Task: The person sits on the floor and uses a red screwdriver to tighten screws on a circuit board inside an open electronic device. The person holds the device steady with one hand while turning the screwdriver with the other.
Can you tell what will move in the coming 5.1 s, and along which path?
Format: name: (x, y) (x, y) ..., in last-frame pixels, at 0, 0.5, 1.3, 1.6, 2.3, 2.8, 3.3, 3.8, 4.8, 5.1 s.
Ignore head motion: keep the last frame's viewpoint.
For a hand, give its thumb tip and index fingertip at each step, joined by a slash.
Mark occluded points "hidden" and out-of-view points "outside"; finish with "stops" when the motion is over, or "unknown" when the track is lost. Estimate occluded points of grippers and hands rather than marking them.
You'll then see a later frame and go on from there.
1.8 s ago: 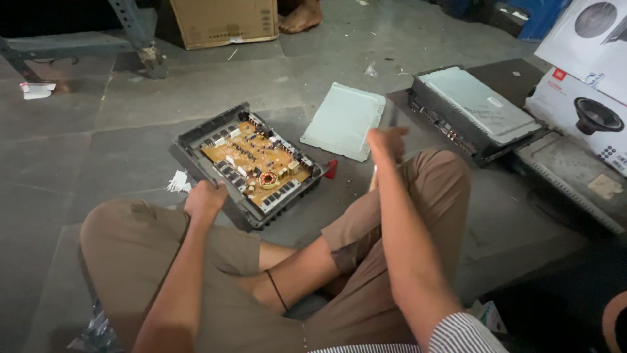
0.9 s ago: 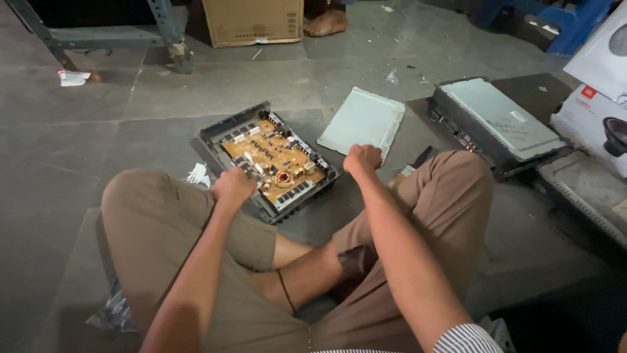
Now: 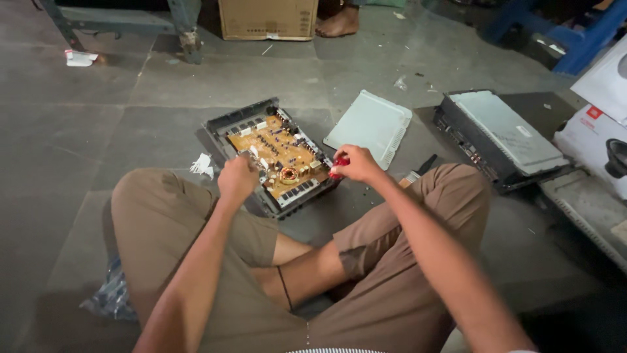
red-handled screwdriver: (339, 166) (334, 163) (323, 164) (325, 163) (317, 166) (314, 164) (323, 163) stops
left hand: (253, 169)/(250, 167) (245, 173)/(230, 170) (251, 175)/(238, 175) stops
right hand: (333, 169)/(336, 158) (327, 170)/(331, 159) (313, 167)/(316, 155) (312, 163)/(321, 161) (313, 166)/(313, 164) (313, 167)/(310, 153) (317, 162)/(318, 156) (326, 165)/(318, 158) (316, 167)/(320, 159) (323, 170)/(320, 160)

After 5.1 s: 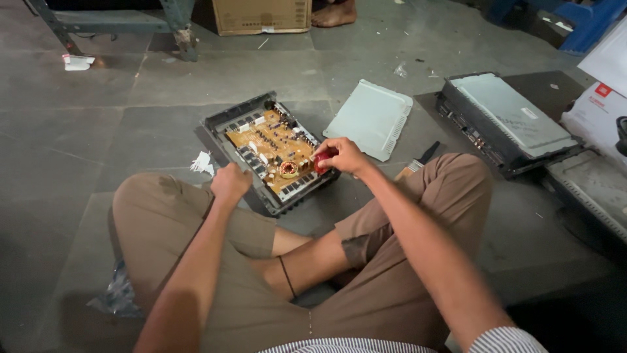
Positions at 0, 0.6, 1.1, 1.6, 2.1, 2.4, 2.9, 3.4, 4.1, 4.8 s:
right hand: (320, 164)/(317, 155) (309, 158)/(314, 155) (320, 168)/(311, 162) (314, 157)/(314, 152) stops

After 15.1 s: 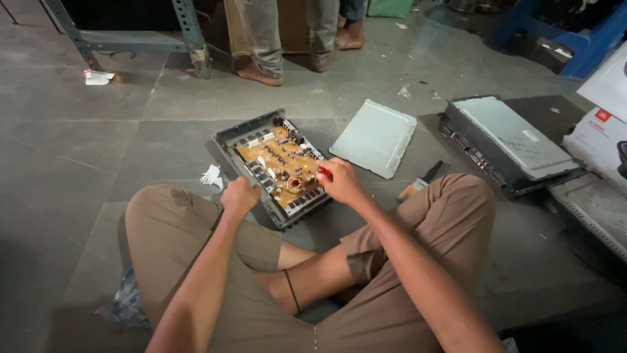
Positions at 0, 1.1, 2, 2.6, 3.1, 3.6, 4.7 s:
right hand: (322, 175)/(317, 161) (329, 172)/(322, 164) (331, 175)/(320, 163) (328, 176)/(323, 171) (325, 175)/(327, 174) (329, 173)/(325, 165) (326, 174)/(320, 166)

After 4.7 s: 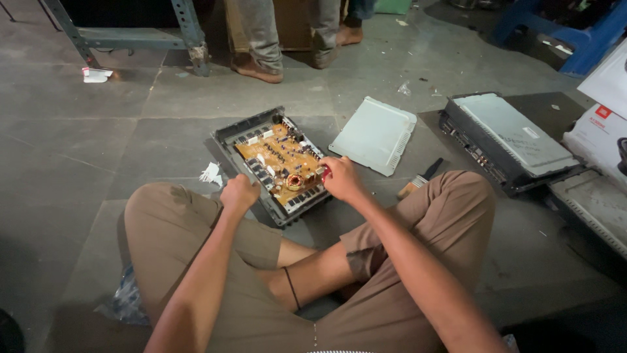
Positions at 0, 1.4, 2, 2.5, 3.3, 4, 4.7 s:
right hand: (326, 171)/(320, 163) (321, 171)/(322, 160) (323, 171)/(322, 161) (318, 173)/(323, 168) (321, 172)/(331, 171) (323, 172)/(324, 166) (326, 172)/(327, 162)

